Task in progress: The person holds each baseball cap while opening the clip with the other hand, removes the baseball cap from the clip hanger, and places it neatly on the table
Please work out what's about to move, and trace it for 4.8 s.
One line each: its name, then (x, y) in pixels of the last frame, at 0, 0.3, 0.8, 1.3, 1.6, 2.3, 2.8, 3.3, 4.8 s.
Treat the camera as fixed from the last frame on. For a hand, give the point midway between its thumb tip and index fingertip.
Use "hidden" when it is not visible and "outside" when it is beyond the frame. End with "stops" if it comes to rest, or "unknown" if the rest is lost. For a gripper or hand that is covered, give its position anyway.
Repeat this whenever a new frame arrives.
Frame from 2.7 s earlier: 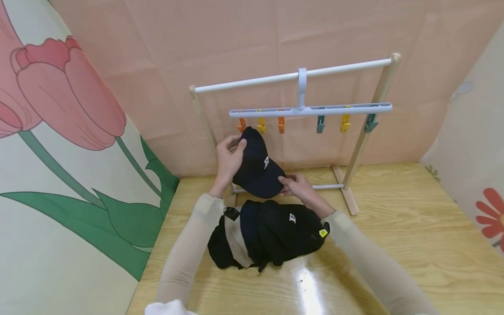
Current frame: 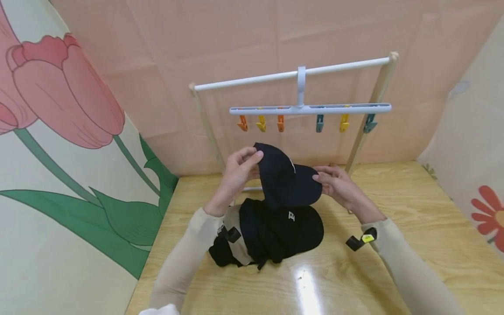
dark navy baseball cap with white logo: (284, 178) (289, 181) (294, 185) (299, 190) (301, 193) (304, 198) (305, 202) (305, 205) (305, 218)
left hand: (271, 155) (275, 157) (278, 163) (282, 169) (285, 171) (288, 179) (288, 184) (286, 189) (286, 204)
right hand: (323, 171) (327, 173) (333, 177) (337, 180) (339, 184) (343, 188) (344, 192) (346, 196) (343, 208)

